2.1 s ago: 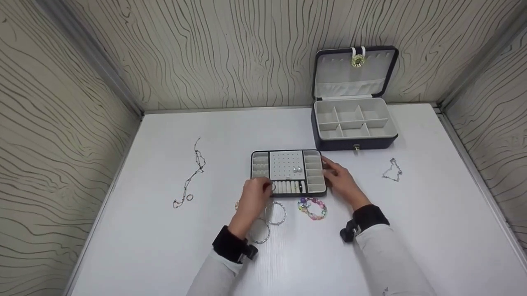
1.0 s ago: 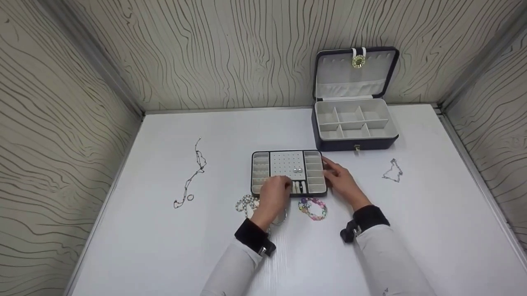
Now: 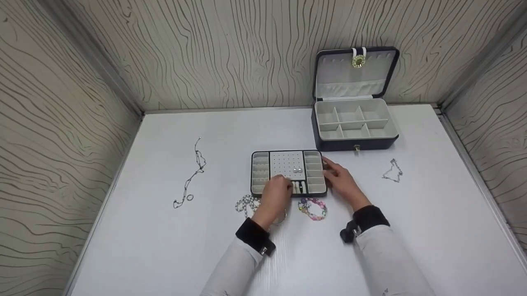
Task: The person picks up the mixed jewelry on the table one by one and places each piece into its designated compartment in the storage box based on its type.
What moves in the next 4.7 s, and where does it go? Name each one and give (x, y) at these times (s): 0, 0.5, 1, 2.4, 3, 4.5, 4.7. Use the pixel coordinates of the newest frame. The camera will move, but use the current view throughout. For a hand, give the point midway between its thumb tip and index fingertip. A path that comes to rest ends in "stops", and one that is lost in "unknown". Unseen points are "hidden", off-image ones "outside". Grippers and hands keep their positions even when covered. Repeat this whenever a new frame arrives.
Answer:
small metal ring: (189, 197) (189, 197) (189, 197) hidden hidden (220, 187) (224, 185)
left hand: (297, 196) (298, 196) (288, 193) (233, 205) (220, 198) (226, 195) (231, 192)

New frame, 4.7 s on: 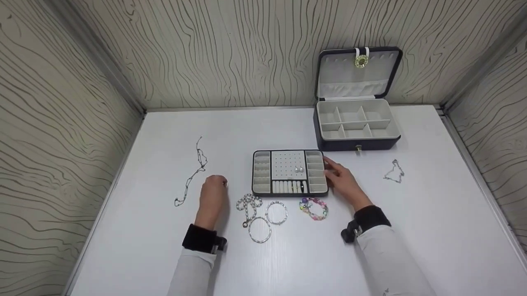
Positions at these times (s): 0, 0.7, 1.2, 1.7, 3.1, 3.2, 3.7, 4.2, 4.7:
small metal ring: (226, 184) (251, 182) (271, 181) (284, 182) hidden hidden hidden hidden hidden
left hand: (232, 191) (259, 184) (278, 187) (290, 188) (293, 197) (294, 198) (295, 202) (281, 190) (263, 184)

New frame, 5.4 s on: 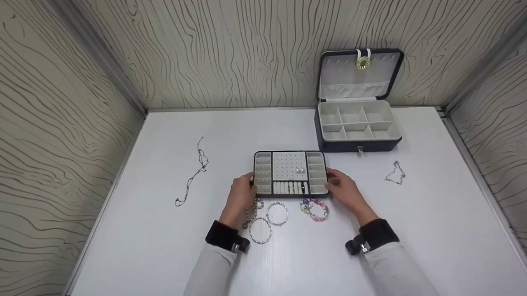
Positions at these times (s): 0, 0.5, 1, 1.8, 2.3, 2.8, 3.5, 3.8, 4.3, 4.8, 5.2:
jewelry organizer tray: (291, 174) (291, 174) (275, 168) (255, 153) (250, 149) stops
navy jewelry box with lid: (358, 121) (358, 121) (358, 121) (358, 121) (358, 121) (358, 121) (358, 122) (355, 124) (342, 136) (332, 149) (329, 154)
left hand: (261, 186) (262, 193) (252, 189) (230, 175) (226, 169) (227, 172) (245, 173) (257, 173) (282, 173) (296, 168) (295, 172)
right hand: (333, 182) (332, 194) (317, 191) (295, 175) (290, 171) (298, 172) (335, 155) (333, 159) (317, 172) (306, 186) (304, 195)

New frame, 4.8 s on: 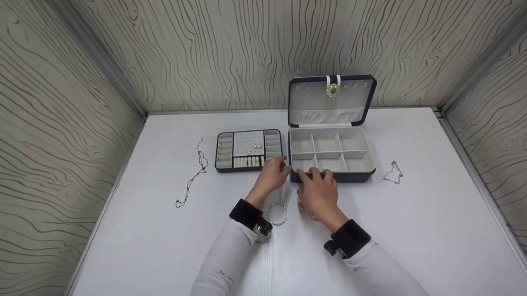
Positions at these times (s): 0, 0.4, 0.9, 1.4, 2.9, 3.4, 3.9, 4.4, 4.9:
colorful bead bracelet: (311, 208) (311, 208) (311, 208) (314, 207) (318, 214) (326, 174) (343, 135) (350, 136) (347, 148)
right hand: (305, 186) (303, 195) (349, 175) (332, 217) (329, 206) (347, 168) (364, 124) (368, 125) (358, 147)

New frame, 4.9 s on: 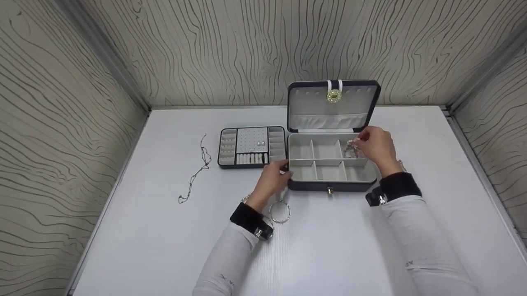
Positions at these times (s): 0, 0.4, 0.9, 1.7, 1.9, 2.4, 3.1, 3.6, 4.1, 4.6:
silver bangle: (280, 212) (280, 212) (280, 212) (280, 212) (280, 212) (282, 212) (285, 211) (286, 208) (300, 179) (306, 166)
left hand: (296, 172) (297, 173) (297, 173) (297, 173) (297, 174) (293, 216) (287, 216) (294, 214) (311, 187) (317, 172)
right hand: (364, 147) (357, 157) (363, 156) (377, 168) stops

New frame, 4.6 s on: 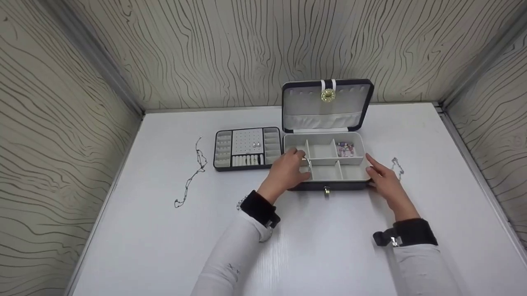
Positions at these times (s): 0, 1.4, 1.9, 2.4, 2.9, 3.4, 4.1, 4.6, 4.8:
pearl necklace: (246, 204) (246, 204) (246, 204) (246, 204) (246, 204) (253, 207) (251, 201) (251, 194) (250, 189)
left hand: (313, 172) (311, 182) (311, 182) (309, 178) (263, 198) (255, 204) (253, 199) (253, 192) (253, 186)

